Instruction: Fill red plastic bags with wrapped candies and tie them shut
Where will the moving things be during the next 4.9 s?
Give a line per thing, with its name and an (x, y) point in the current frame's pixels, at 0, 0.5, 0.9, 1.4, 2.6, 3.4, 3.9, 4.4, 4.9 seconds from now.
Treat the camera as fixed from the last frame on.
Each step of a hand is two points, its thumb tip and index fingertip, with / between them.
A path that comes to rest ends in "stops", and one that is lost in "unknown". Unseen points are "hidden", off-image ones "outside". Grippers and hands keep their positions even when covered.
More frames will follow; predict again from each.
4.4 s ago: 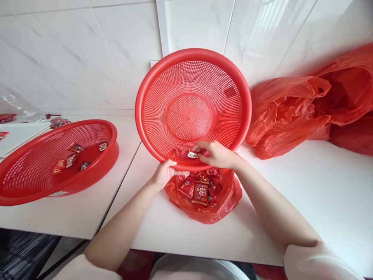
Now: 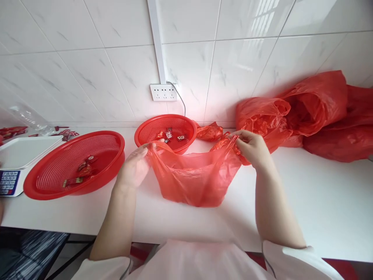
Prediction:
red plastic bag: (194, 177) (186, 170) (184, 163) (183, 164) (182, 162) (181, 151) (188, 148) (192, 167) (292, 188)
left hand: (148, 148)/(157, 148) (197, 152)/(198, 154) (184, 140)/(194, 142) (188, 149)/(192, 151) (178, 151)/(186, 152) (179, 143)/(185, 139) (165, 144)/(164, 154) (173, 155)/(171, 154) (174, 158)/(174, 153)
right hand: (233, 140)/(228, 139) (198, 150)/(188, 147) (202, 145)/(202, 136) (213, 143)/(209, 141) (194, 150)/(187, 141) (213, 134)/(208, 136) (251, 126)/(240, 132) (195, 170)/(197, 163) (320, 191)/(313, 188)

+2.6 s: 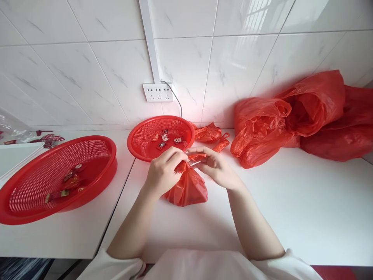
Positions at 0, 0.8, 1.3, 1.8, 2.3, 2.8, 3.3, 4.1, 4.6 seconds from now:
red plastic bag: (186, 185) (188, 178) (199, 176) (197, 185) (310, 207) (365, 180) stops
red plastic bag: (219, 146) (219, 146) (219, 146) (219, 146) (219, 146) (219, 146) (214, 151) (185, 137) (179, 156)
left hand: (178, 163)/(188, 164) (179, 155)/(186, 150) (163, 154)/(162, 165) (172, 166)/(169, 163) (174, 169)/(172, 162) (178, 169)/(175, 164) (185, 176)/(181, 177) (171, 150)/(169, 143) (161, 154)/(160, 154)
right hand: (197, 162)/(189, 152) (217, 142)/(211, 145) (259, 133)/(245, 139) (197, 181)/(198, 172) (327, 198)/(319, 195) (256, 148)/(254, 149) (213, 161)/(214, 160) (223, 144)/(221, 146) (209, 161)/(208, 163)

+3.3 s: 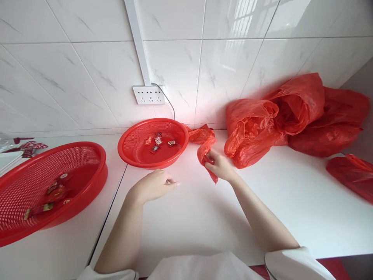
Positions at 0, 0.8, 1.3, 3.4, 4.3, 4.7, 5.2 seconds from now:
red plastic bag: (207, 156) (174, 146) (169, 167) (186, 189) (180, 194) (177, 197) (177, 197)
dark wrapped candy: hidden hidden hidden (154, 152) (154, 152) (154, 152) (151, 144)
red and white wrapped candy: (158, 140) (158, 140) (158, 140) (158, 140) (158, 140) (158, 140) (157, 129)
left hand: (179, 182)/(176, 183) (163, 156)/(161, 149) (153, 161)/(152, 160) (180, 197)/(177, 191) (174, 193)/(176, 180) (147, 158)/(157, 176) (157, 172)/(160, 171)
right hand: (207, 164)/(208, 163) (216, 147)/(215, 149) (203, 165)/(202, 168) (196, 196)/(188, 183) (203, 199)/(189, 176) (186, 183)/(174, 172) (185, 179)/(175, 172)

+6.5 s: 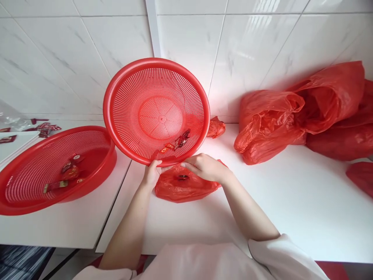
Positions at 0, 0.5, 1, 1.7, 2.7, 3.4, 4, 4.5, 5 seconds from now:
red plastic basket: (158, 114) (183, 119) (175, 117) (183, 121) (183, 121) (191, 121) (188, 120) (187, 121) (184, 121)
red and white wrapped candy: hidden hidden (186, 165) (190, 182) stops
dark red wrapped candy: (185, 135) (189, 139) (193, 143) (197, 148) (190, 158) (195, 154) (199, 182) stops
red and gold wrapped candy: (170, 146) (180, 151) (176, 150) (181, 152) (180, 153) (185, 155) (185, 153) (188, 156) (187, 170)
red and gold wrapped candy: (164, 150) (174, 153) (170, 152) (174, 154) (174, 154) (178, 156) (177, 155) (178, 157) (179, 153)
left hand: (163, 160)/(166, 152) (170, 166)/(174, 161) (167, 164)/(174, 160) (169, 164)/(174, 159) (169, 165)/(172, 162) (171, 167)/(177, 164) (172, 166)/(178, 161) stops
right hand: (185, 165)/(183, 169) (188, 155)/(185, 152) (193, 167)/(193, 169) (189, 169)/(190, 161) (193, 161)/(188, 156) (194, 157)/(191, 154) (188, 159)/(184, 153) (189, 157)/(186, 147) (186, 158)/(181, 160)

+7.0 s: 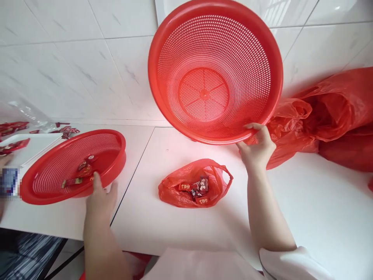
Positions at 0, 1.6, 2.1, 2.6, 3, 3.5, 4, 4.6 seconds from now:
red plastic basket: (213, 76) (51, 210) (67, 177) (70, 172) stops
red plastic bag: (194, 184) (194, 184) (194, 184) (194, 184) (194, 185) (211, 189) (203, 183) (193, 174)
right hand: (236, 136)/(245, 127) (111, 204)/(115, 186) (105, 183)/(113, 170) (136, 188)/(126, 178) (218, 173)/(223, 163) (244, 135)/(242, 139) (208, 148)/(204, 144) (210, 148)/(210, 147)

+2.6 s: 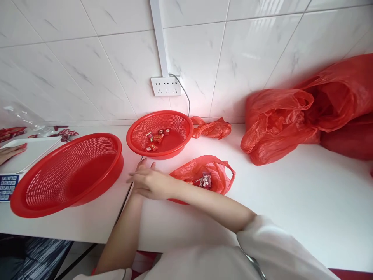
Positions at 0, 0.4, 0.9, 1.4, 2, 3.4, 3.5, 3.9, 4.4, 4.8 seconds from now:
red plastic bag: (203, 177) (197, 181) (214, 180) (207, 173) (199, 169) (194, 170) (198, 169) (195, 165) (214, 164) (212, 167)
left hand: (156, 165)/(151, 159) (172, 186)/(166, 192) (151, 163)/(152, 168) (207, 153)/(202, 137) (184, 133)/(200, 134) (185, 160)/(205, 151) (182, 154)/(204, 153) (188, 142)/(200, 143) (162, 143)/(172, 131) (177, 153)/(186, 144)
right hand: (139, 187)/(128, 178) (221, 168)/(225, 158) (247, 128)/(244, 132) (212, 142)/(207, 138) (212, 143)/(212, 141) (201, 150)/(195, 145) (202, 152)/(198, 147) (221, 141)/(220, 139) (277, 116)/(254, 130) (257, 125)/(253, 132)

